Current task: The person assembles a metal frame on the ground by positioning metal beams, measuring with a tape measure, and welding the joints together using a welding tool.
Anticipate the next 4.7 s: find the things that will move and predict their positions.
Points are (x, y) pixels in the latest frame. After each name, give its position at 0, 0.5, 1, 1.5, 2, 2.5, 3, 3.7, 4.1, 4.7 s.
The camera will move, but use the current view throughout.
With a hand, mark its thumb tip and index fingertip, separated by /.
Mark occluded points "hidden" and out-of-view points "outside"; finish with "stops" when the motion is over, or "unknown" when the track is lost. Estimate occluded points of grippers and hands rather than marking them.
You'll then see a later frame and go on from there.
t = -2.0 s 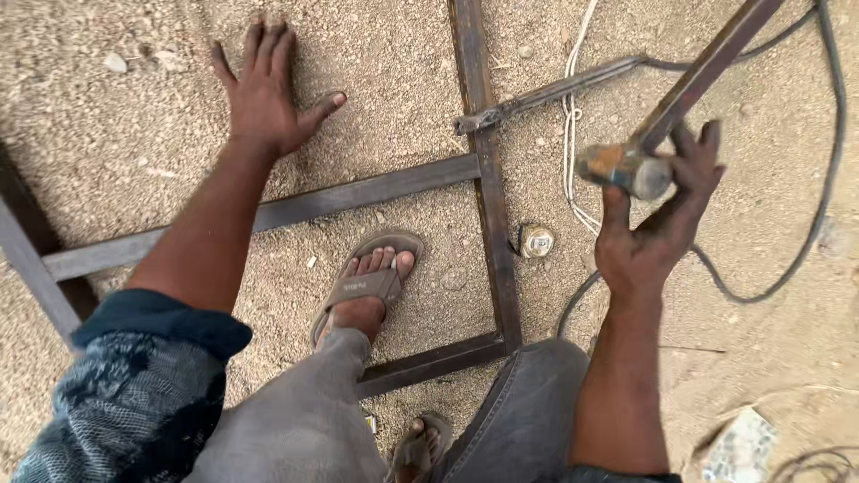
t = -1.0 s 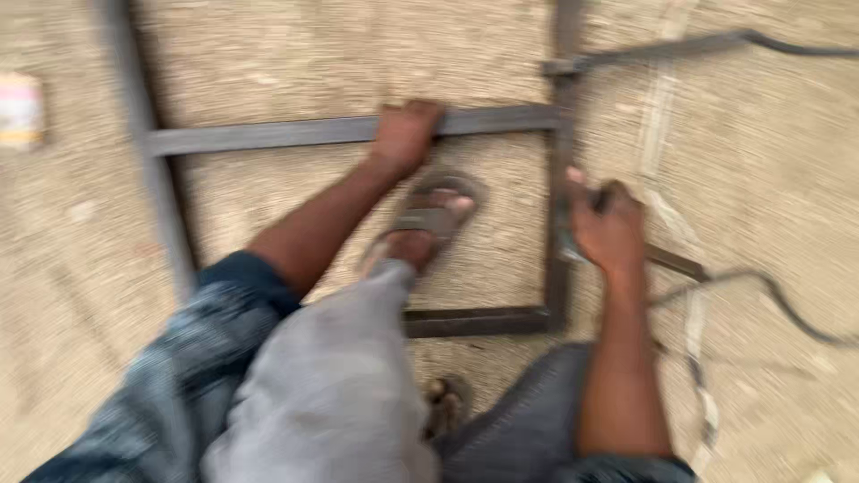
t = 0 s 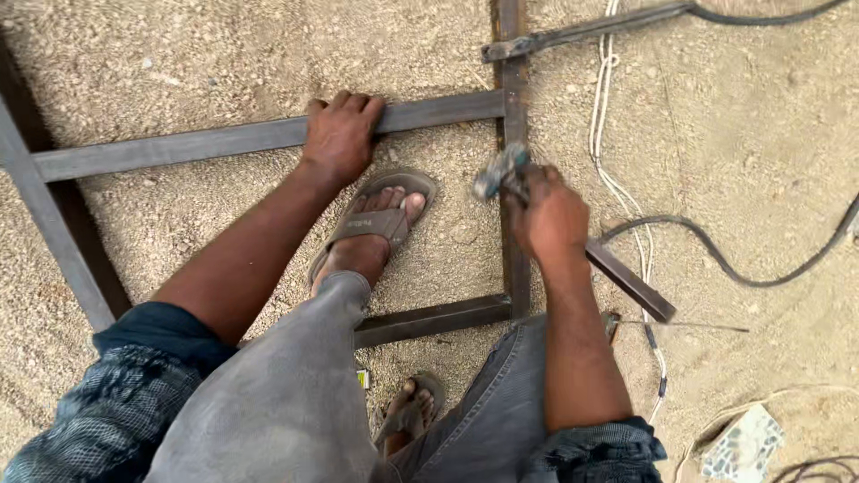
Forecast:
metal-handled hammer: (550, 219) (536, 156) (547, 139) (538, 143) (542, 141) (583, 137) (588, 147) stops
black and orange welding electrode holder: (609, 326) (609, 326) (609, 326) (609, 326) (609, 326) (609, 326) (609, 326) (608, 362) (679, 330) (559, 270)
square steel tube crossbar: (282, 133) (291, 135) (283, 135) (285, 139) (301, 137) (300, 139) (306, 122) (280, 131) (279, 125) (271, 127)
left hand: (376, 134)/(379, 100) (376, 133)/(383, 106) (371, 131)/(380, 105) (379, 137)/(381, 103) (375, 141)/(374, 115) (376, 143)/(371, 118) (376, 128)/(369, 110) (387, 142)/(351, 94) stops
right hand: (516, 200)/(529, 173) (522, 141)/(538, 128) (530, 136)/(542, 125) (525, 137)/(538, 125) (530, 138)/(548, 125) (571, 123)/(582, 107) (516, 195)/(553, 152) (592, 369)/(621, 375) (642, 335)/(695, 326) (512, 282)/(584, 239)

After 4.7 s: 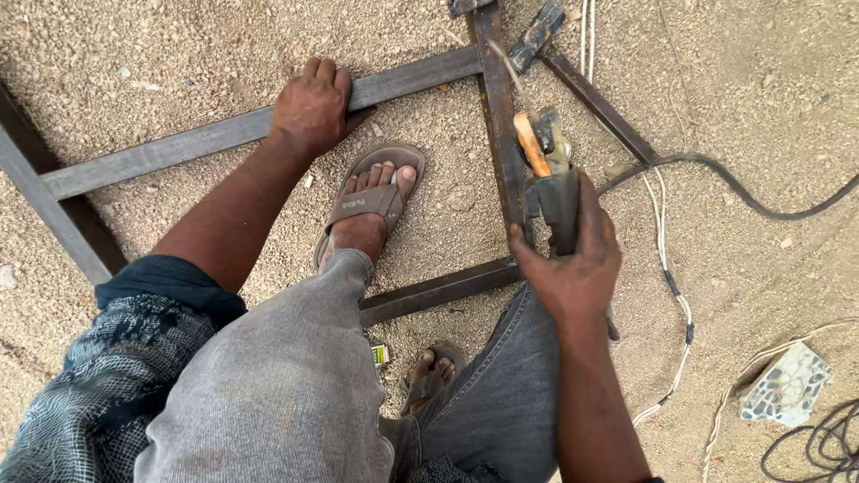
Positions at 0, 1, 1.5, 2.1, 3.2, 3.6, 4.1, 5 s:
black and orange welding electrode holder: (554, 201) (541, 199) (547, 198) (554, 198) (541, 204) (736, 258) (616, 313) (643, 299)
round tape measure: (551, 152) (551, 152) (551, 152) (551, 152) (551, 152) (551, 152) (551, 152) (578, 187)
square steel tube crossbar: (268, 122) (271, 119) (269, 117) (267, 118) (266, 122) (267, 119) (306, 23) (306, 23)
left hand: (375, 115)/(335, 79) (364, 93)/(370, 82) (366, 98)/(368, 86) (359, 96)/(364, 86) (369, 83)/(365, 89) (361, 99)/(366, 85) (480, 127)/(494, 60) (524, 236)/(523, 195)
right hand: (517, 228)/(582, 172) (509, 228)/(568, 171) (512, 228)/(569, 170) (514, 227)/(579, 174) (512, 230)/(570, 177) (641, 266)/(742, 261) (600, 315)/(637, 317) (619, 302)/(657, 313)

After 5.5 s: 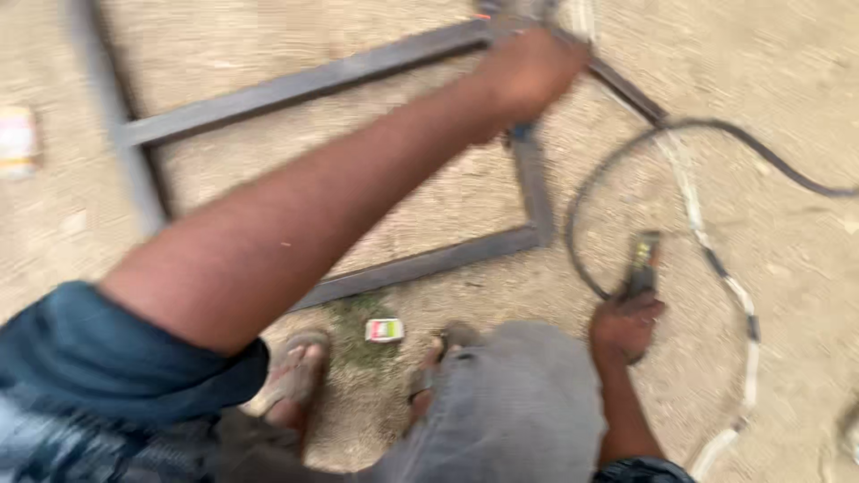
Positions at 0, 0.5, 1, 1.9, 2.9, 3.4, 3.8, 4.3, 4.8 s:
black and orange welding electrode holder: (639, 279) (598, 238) stops
round tape measure: (517, 127) (410, 169) (494, 100) (541, 256) (531, 192) (450, 227) (318, 280) (263, 303) (260, 296)
square steel tube crossbar: (315, 81) (315, 81) (315, 81) (315, 81) (265, 52) (242, 78) stops
left hand: (566, 62)/(541, 81) (425, 143)/(396, 146) (466, 58)/(478, 81) (262, 32)/(230, 4) (219, 98)/(203, 47) (210, 121)/(189, 86) (170, 200)/(181, 209) (178, 260)/(197, 274) (186, 253)/(200, 270)
right hand: (612, 287)/(647, 292) (461, 235)/(510, 168) (445, 119)/(475, 76) (507, 254)/(523, 244) (500, 185)/(519, 181) (409, 214)/(433, 212) (270, 266)/(290, 265) (234, 314)/(251, 305) (225, 308)/(245, 297)

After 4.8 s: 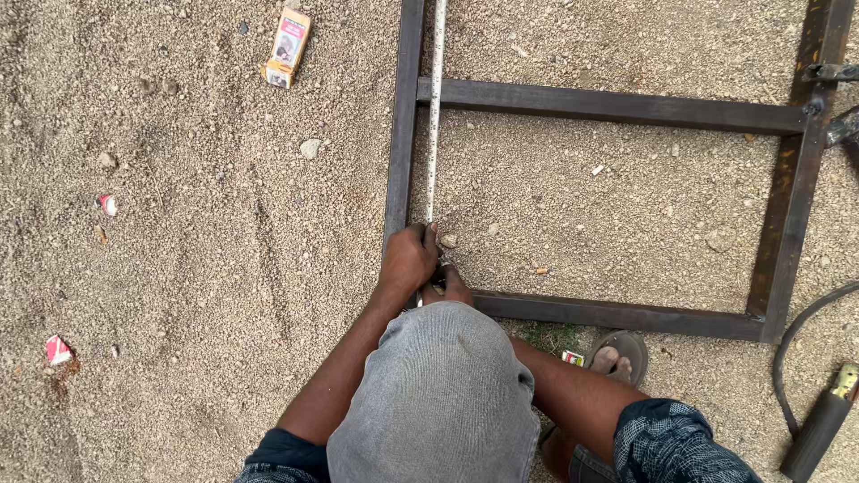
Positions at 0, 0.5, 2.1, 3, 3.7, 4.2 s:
metal-handled hammer: (847, 134) (847, 134) (728, 180) (543, 164) (527, 169) (519, 170)
round tape measure: (435, 276) (412, 274) (459, 249) stops
left hand: (434, 225)/(428, 242) (414, 230)/(431, 243) (405, 116)/(386, 94) (404, 117)/(394, 98) stops
right hand: (420, 281)/(432, 276) (412, 310)/(429, 239) (753, 215)/(760, 194) (547, 170)/(549, 150) (531, 178)/(533, 160) (527, 178)/(529, 158)

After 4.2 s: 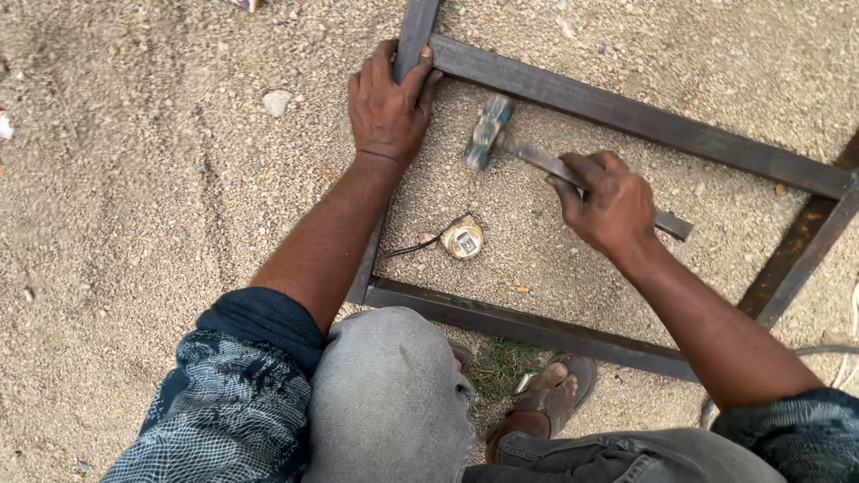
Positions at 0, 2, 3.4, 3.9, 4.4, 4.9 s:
metal-handled hammer: (544, 161) (534, 249) stops
black and orange welding electrode holder: hidden outside (477, 199) (472, 200) (472, 206) (485, 205)
left hand: (433, 83)/(425, 54) (204, 258)/(132, 254) (201, 253)/(142, 251) (193, 255)/(132, 252) (190, 249)/(127, 245) (190, 247)/(124, 241)
right hand: (556, 181)/(565, 159) (842, 396)/outside (413, 258)/(487, 199) (416, 252)/(481, 196) (413, 260)/(478, 204) (420, 253)/(488, 201)

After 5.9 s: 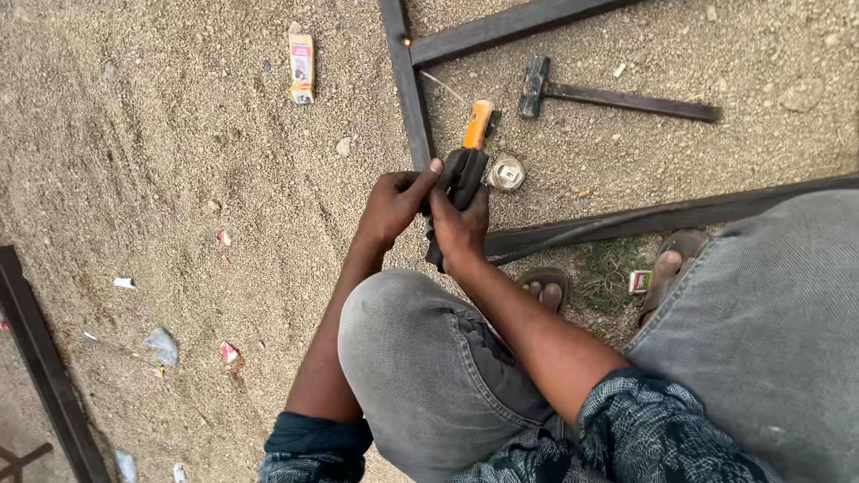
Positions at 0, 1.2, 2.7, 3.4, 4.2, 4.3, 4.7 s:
left hand: (437, 167)/(435, 195) (426, 178)/(430, 195) (424, 179)/(430, 201) (424, 177)/(427, 199) (425, 178)/(430, 196) (428, 179)/(431, 199) (422, 168)/(431, 188)

